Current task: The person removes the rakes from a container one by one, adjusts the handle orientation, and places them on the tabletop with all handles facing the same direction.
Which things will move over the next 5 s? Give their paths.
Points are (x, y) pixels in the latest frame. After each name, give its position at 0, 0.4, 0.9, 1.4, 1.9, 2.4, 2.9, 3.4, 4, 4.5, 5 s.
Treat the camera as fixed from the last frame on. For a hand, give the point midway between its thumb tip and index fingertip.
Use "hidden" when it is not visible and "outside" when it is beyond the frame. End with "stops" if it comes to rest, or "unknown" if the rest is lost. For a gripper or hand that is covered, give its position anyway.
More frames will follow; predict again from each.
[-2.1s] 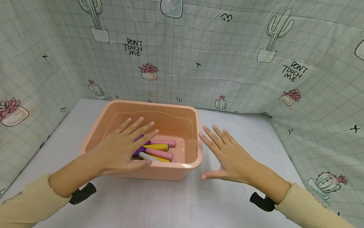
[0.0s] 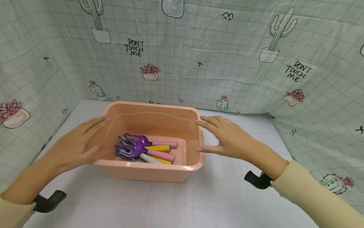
left hand: (109, 132) (102, 132) (96, 136) (98, 143) stops
right hand: (199, 135) (194, 132) (186, 130) (178, 130) (166, 131) (157, 136) (152, 142) (153, 148) (155, 154) (158, 157) (162, 154)

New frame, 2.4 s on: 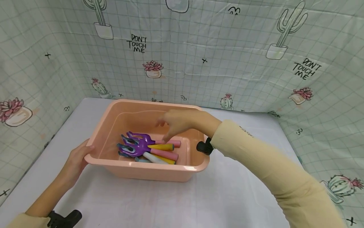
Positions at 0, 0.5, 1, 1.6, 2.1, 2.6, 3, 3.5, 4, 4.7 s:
purple toy rake with pink handle: (151, 151) (151, 151) (151, 151) (151, 151) (151, 151) (152, 150) (151, 150) (148, 145) (145, 139) (149, 128)
right hand: (160, 134) (154, 141) (156, 147) (158, 153) (160, 156) (164, 153) (165, 154) (161, 149) (158, 142) (161, 132)

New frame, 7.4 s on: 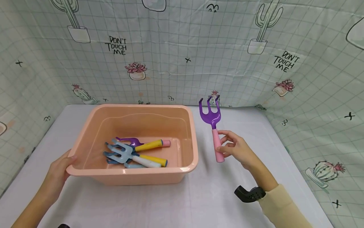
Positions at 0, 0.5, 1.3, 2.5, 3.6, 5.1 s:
purple toy rake with pink handle: (214, 130) (206, 141) (200, 151) stops
right hand: (217, 140) (208, 149) (201, 159) (203, 157) (200, 122) (145, 139)

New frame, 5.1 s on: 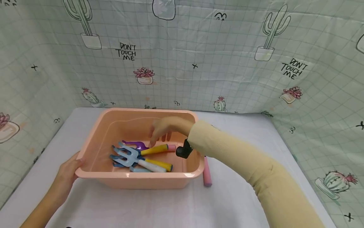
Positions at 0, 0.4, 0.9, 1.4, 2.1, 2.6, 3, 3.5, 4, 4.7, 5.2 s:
light blue toy rake with white handle: (139, 161) (139, 161) (139, 161) (139, 161) (138, 165) (138, 165) (138, 163) (138, 159) (135, 154) (133, 138) (142, 124)
right hand: (151, 142) (150, 156) (151, 162) (152, 164) (152, 171) (153, 173) (153, 171) (153, 162) (153, 161) (152, 148) (160, 139)

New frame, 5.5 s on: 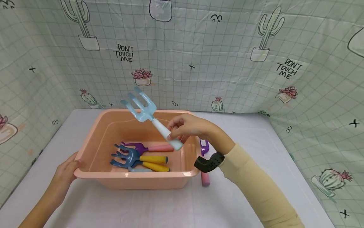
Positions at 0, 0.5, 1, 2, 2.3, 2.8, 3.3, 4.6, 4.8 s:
light blue toy rake with white handle: (154, 121) (177, 123) (201, 121) (220, 139) (221, 147) (219, 155) stops
right hand: (170, 137) (193, 139) (212, 138) (225, 156) (225, 162) (222, 169) stops

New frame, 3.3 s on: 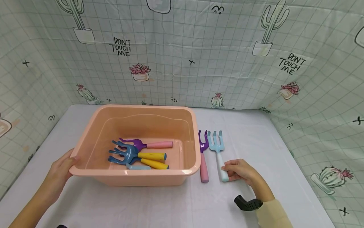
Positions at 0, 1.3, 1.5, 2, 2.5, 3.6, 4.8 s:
right hand: (222, 167) (221, 164) (221, 164) (223, 162) (223, 145) (194, 118) (146, 138)

